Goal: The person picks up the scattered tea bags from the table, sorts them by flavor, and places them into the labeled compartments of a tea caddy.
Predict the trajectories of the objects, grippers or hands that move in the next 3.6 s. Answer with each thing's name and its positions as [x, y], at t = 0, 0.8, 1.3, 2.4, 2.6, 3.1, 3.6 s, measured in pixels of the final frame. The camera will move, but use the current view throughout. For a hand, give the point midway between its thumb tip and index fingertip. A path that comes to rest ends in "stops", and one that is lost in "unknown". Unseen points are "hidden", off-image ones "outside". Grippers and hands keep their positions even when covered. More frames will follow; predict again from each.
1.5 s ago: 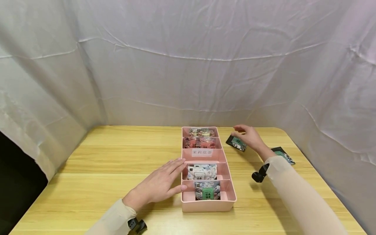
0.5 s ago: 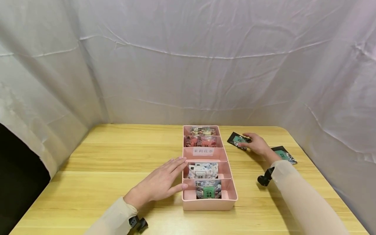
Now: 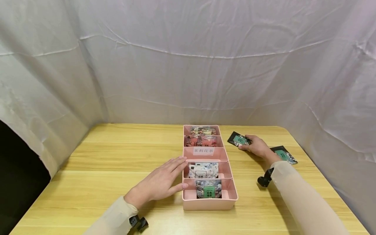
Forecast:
black and green tea bag packet: [239, 140] [241, 141] [241, 139] [237, 131] [237, 128] [234, 125] [226, 127]
right hand: [243, 140] [246, 140] [246, 139] [244, 130] [244, 127] [243, 121] [234, 121]

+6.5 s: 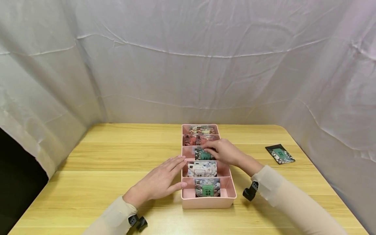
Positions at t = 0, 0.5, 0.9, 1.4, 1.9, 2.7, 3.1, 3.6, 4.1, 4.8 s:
right hand: [204, 150] [204, 153] [206, 151] [216, 147] [233, 144] [260, 145] [269, 147] [280, 150] [286, 153] [285, 156]

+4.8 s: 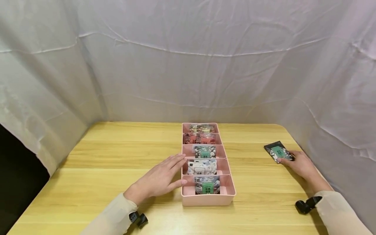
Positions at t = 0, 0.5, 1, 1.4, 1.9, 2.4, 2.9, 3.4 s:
black and green tea bag packet: [278, 152] [275, 150] [271, 147] [264, 142] [256, 138] [245, 137] [231, 135] [225, 132]
right hand: [285, 155] [282, 150] [278, 149] [272, 143] [265, 139] [253, 133] [239, 130] [233, 127]

